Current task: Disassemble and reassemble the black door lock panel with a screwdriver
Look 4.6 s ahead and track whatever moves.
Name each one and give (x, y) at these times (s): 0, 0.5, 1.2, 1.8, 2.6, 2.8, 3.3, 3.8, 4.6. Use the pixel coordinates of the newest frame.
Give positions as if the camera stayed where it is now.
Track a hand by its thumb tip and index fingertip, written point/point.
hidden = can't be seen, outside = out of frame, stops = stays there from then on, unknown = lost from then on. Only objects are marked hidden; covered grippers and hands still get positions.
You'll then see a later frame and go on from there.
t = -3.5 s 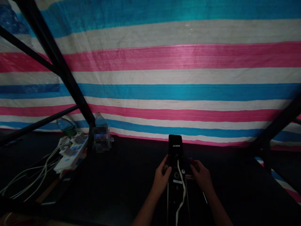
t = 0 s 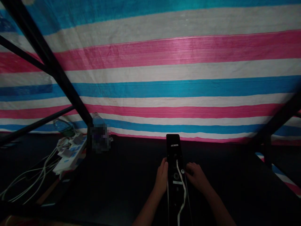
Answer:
left hand: (167, 161)/(173, 162) (167, 159)/(171, 157) (167, 159)/(167, 152) stops
right hand: (184, 171)/(187, 175) (183, 170)/(186, 174) (183, 170)/(187, 175) (183, 170)/(186, 175) (183, 169)/(187, 175) (184, 167)/(188, 174) (189, 164)/(192, 171) (187, 165)/(190, 172) (185, 166)/(189, 173)

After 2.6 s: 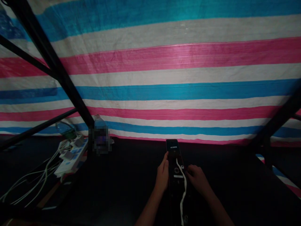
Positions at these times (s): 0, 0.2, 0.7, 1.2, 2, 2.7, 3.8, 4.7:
left hand: (168, 159)/(168, 153) (168, 160)/(168, 153) (168, 159)/(167, 153) (168, 160)/(167, 153) (169, 162)/(167, 153) (170, 165)/(167, 154) (172, 168)/(168, 155) (174, 170)/(169, 156)
right hand: (185, 171)/(189, 177) (185, 169)/(189, 176) (190, 166)/(193, 173) (188, 167)/(192, 174) stops

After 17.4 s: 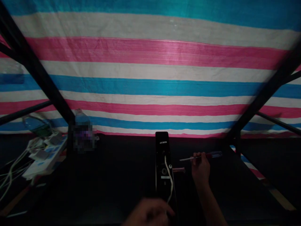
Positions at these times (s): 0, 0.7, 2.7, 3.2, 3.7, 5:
screwdriver with purple and red handle: (203, 156) (176, 164) (168, 158) (162, 157) (163, 162) (164, 159)
left hand: (160, 204)/(165, 202) (158, 169)/(159, 163) outside unknown
right hand: (202, 151)/(198, 156) (167, 165)/(163, 172) (161, 164)/(155, 166) (159, 164)/(154, 164) (160, 166)/(157, 170) (159, 163)/(158, 163)

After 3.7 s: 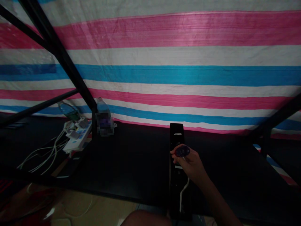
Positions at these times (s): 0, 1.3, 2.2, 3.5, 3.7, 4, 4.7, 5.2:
screwdriver with purple and red handle: (179, 152) (180, 149) (182, 148) (186, 150) (185, 150) (187, 148) (192, 148) (187, 146)
left hand: (170, 224)/(175, 219) (172, 163)/(169, 155) (173, 164)/(170, 155) (173, 164)/(170, 156) (173, 164)/(170, 155) (173, 164)/(170, 154) (172, 158)/(173, 154) (172, 158)/(173, 153)
right hand: (175, 156)/(172, 159) (175, 152)/(173, 153) (176, 152)/(173, 153) (174, 151)/(174, 154) (174, 152)/(174, 155) (179, 152)/(174, 150) (183, 152)/(178, 150) (181, 152)/(175, 150)

